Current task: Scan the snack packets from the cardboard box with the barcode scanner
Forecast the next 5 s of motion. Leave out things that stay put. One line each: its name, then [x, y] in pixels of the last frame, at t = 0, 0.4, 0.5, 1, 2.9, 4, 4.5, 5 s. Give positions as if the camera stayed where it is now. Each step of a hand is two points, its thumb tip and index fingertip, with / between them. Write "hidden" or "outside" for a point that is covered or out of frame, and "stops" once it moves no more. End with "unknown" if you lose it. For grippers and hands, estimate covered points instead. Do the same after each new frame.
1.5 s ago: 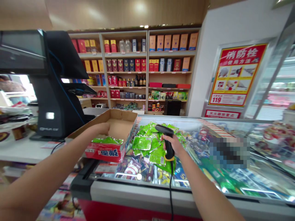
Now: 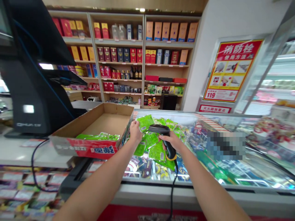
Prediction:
green snack packet: [146, 123] hidden hidden hidden [148, 131] hidden hidden hidden
green snack packet: hidden hidden hidden hidden [115, 113] [135, 132] [136, 135] hidden
right hand: [159, 136]/[159, 138] [159, 138]/[160, 140] [159, 139]/[160, 141] [162, 132]/[161, 134] [165, 128]/[162, 131] [160, 136]/[158, 138] stops

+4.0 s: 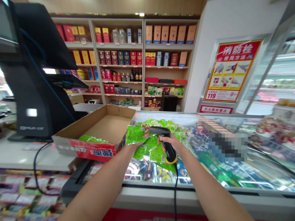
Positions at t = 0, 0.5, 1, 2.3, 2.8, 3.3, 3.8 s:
black and yellow barcode scanner: [166, 142] [166, 143] [166, 143] [169, 137] [169, 137] [169, 137] [168, 139]
green snack packet: [136, 134] [136, 137] hidden [139, 152] stops
left hand: [139, 124]/[142, 125] [145, 127]/[147, 125] unknown
right hand: [160, 138]/[159, 140] [160, 139]/[158, 141] [160, 139]/[159, 141] [165, 131]/[163, 135] [164, 131]/[163, 135] [164, 131]/[163, 135] [162, 135]/[162, 137]

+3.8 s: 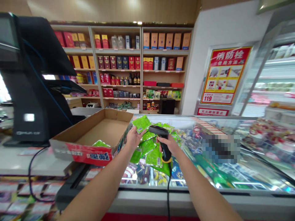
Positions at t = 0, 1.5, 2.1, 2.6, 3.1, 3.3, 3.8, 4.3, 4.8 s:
green snack packet: [142, 123] [142, 129] [143, 131] [143, 131] [143, 131] [143, 131] hidden hidden hidden
green snack packet: [101, 144] [101, 144] [101, 144] [102, 143] [118, 115] [135, 117] [144, 124] [144, 124] [145, 127]
left hand: [137, 125]/[138, 122] [140, 129]/[137, 124] [135, 126]/[135, 120] [102, 140]/[98, 136] [113, 113]/[111, 113] [130, 118]/[129, 117] [140, 127]/[138, 131] [141, 127]/[139, 129] [145, 130]/[144, 126]
right hand: [158, 137]/[158, 140] [159, 135]/[158, 138] [160, 134]/[159, 138] [160, 134]/[159, 137] [160, 134]/[159, 138] [160, 134]/[159, 137] [155, 140]/[157, 143] [155, 141]/[158, 144] [162, 132]/[161, 136]

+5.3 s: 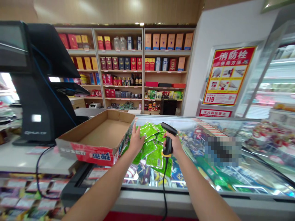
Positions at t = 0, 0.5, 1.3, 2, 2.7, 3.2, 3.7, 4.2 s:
black and yellow barcode scanner: [169, 139] [167, 139] [168, 139] [170, 160] [185, 135] [187, 138] [182, 141] [178, 142]
pile of green snack packets: [153, 147] [153, 147] [153, 147] [151, 143] [153, 136] [154, 136] [157, 137] [152, 137]
left hand: [144, 136]/[141, 126] [107, 150]/[107, 148] [112, 141]/[111, 141] [157, 169]/[153, 145] [148, 154]/[150, 139] [152, 152]/[149, 135] [150, 124]/[148, 122] [147, 132]/[144, 128]
right hand: [166, 132]/[166, 136] [164, 133]/[163, 137] [165, 133]/[165, 136] [164, 149]/[163, 154] [181, 130]/[180, 131] [181, 132]/[180, 132] [179, 135]/[176, 136] [174, 137]/[171, 138]

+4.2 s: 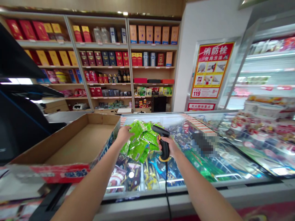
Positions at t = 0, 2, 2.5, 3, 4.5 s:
black and yellow barcode scanner: [164, 142] [131, 150] [145, 138] [147, 140] [131, 143]
green snack packet: [135, 130] [89, 131] [76, 152] stops
green snack packet: hidden hidden hidden [125, 148] [107, 127]
left hand: [134, 134]/[131, 130] [85, 132]/[82, 122] [122, 144]/[126, 141] [123, 149]/[122, 144] [100, 125]/[104, 126]
right hand: [161, 137]/[158, 138] [124, 146]/[123, 148] [141, 134]/[139, 135] [143, 135]/[141, 136] [125, 141]/[124, 142]

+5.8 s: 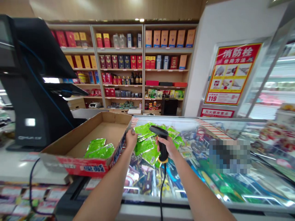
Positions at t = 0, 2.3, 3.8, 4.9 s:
black and yellow barcode scanner: [162, 142] [149, 146] [172, 143] [173, 143]
open cardboard box with red print: [92, 143] [92, 143] [92, 143] [107, 139]
green snack packet: [141, 130] [103, 152] stops
left hand: [138, 134]/[136, 131] [128, 142]/[129, 141] [146, 128]/[144, 129] [131, 136]/[133, 136]
right hand: [157, 138]/[156, 140] [142, 142]/[143, 144] [167, 139]/[166, 141] [169, 139]/[167, 140]

